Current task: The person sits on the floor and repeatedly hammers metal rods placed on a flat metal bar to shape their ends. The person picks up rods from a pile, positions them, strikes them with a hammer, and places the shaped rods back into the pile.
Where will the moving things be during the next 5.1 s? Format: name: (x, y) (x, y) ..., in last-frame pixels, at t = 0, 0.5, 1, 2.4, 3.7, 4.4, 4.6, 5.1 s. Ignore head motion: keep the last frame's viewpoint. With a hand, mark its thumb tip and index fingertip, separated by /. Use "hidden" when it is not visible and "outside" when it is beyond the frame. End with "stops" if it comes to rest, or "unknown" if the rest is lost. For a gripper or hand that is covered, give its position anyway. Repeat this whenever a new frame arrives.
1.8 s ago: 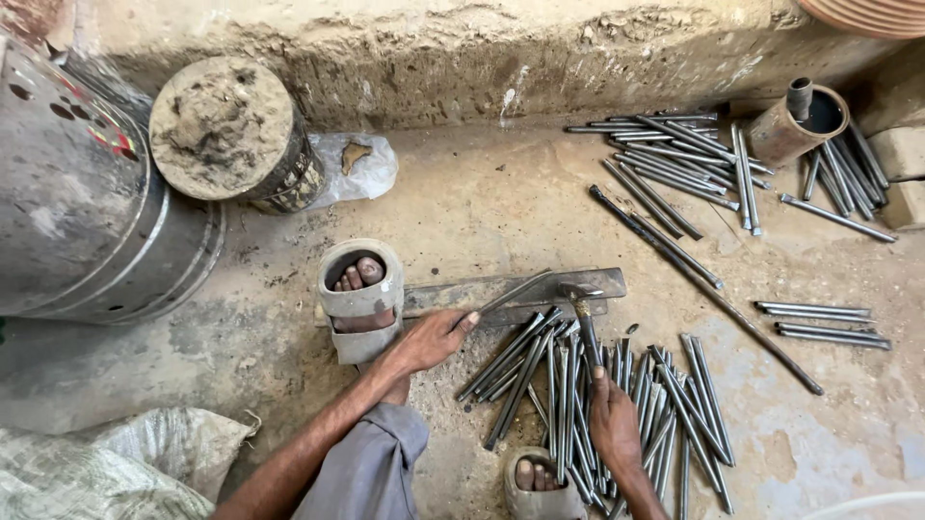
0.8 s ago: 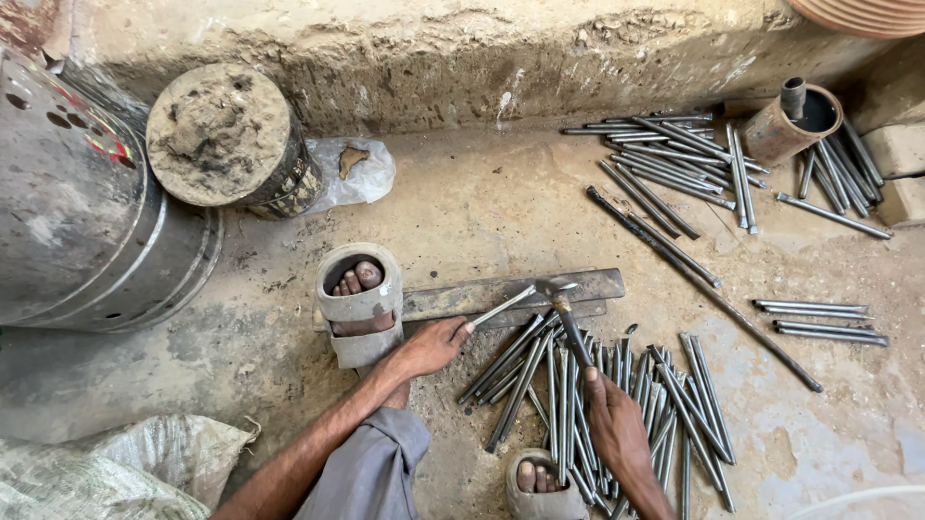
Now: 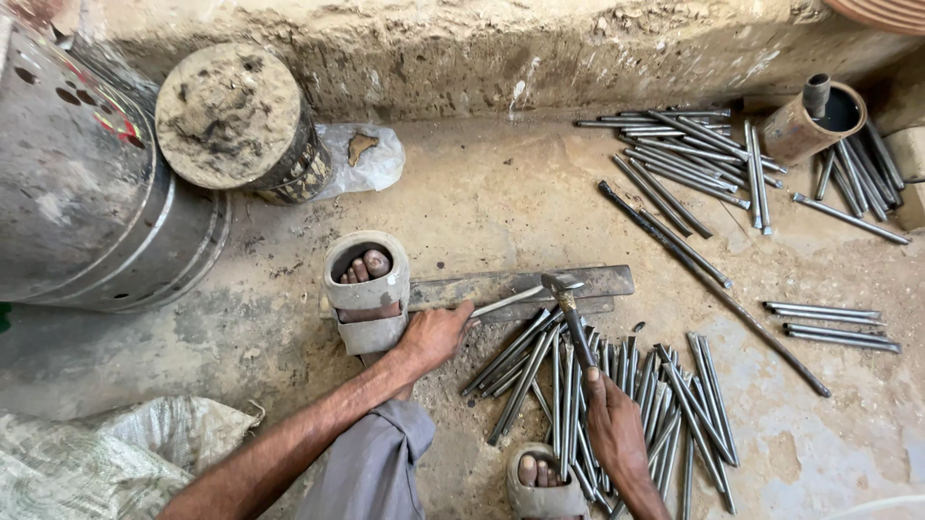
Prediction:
hammer with dark handle: (575, 328) (568, 334) (572, 334) (690, 296) (594, 320) (596, 319) (579, 320) (573, 316)
metal rod with flattened tip: (488, 306) (487, 308) (486, 309) (492, 304) (474, 334) (485, 304) stops
right hand: (597, 378)/(586, 389) (590, 382)/(583, 390) (593, 375)/(586, 391) (653, 370)/(629, 380) (603, 359)/(595, 374) (605, 366)/(598, 378) (592, 369)/(584, 378) (591, 362)/(583, 378)

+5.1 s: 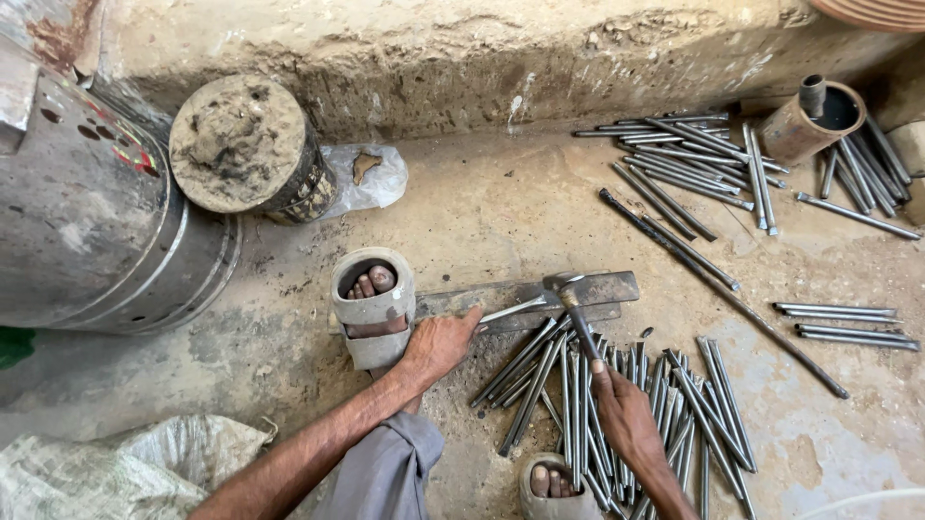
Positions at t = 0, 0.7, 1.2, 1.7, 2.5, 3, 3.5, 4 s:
hammer with dark handle: (580, 324) (596, 308) (615, 304) (603, 326) (581, 333) (587, 333) (578, 337) (579, 338)
metal rod with flattened tip: (494, 315) (496, 312) (496, 313) (491, 313) (489, 312) (496, 342) (476, 353) (504, 315)
left hand: (471, 327)/(468, 319) (464, 327)/(470, 314) (462, 328)/(468, 316) (461, 326)/(463, 319) (462, 328)/(465, 320) (485, 346)/(472, 340) (475, 351)/(466, 347) (477, 330)/(470, 325)
right hand: (600, 370)/(594, 387) (615, 364)/(603, 387) (627, 363)/(618, 390) (621, 381)/(608, 408) (604, 377)/(595, 397) (603, 375)/(595, 388) (589, 381)/(595, 377) (592, 379)/(598, 379)

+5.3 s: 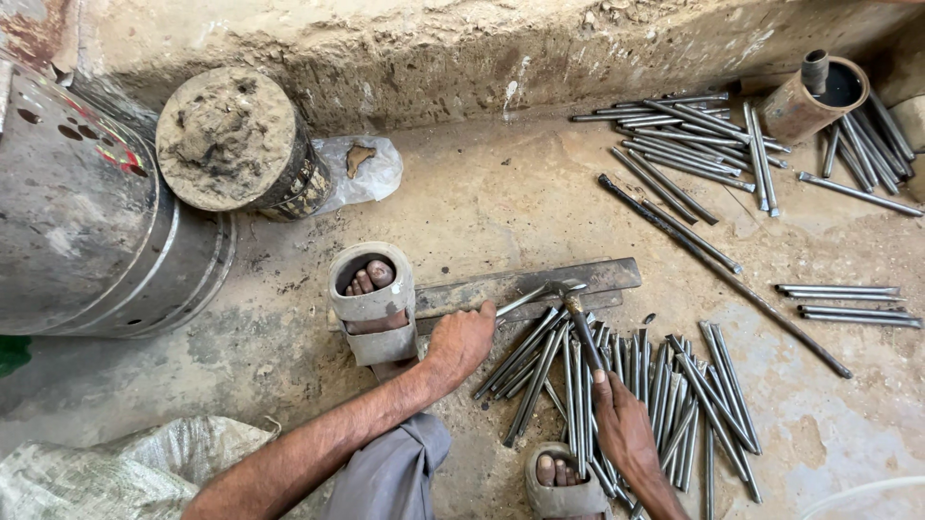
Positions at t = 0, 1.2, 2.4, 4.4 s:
hammer with dark handle: (584, 332) (599, 323) (611, 328) hidden
metal rod with flattened tip: (503, 309) (503, 305) (524, 319) hidden
left hand: (479, 324)/(479, 319) (479, 317)/(477, 312) (498, 336)/(487, 329) (272, 371)/(275, 372)
right hand: (601, 378)/(606, 379) (617, 357)/(618, 362) (635, 376)/(619, 397) unknown

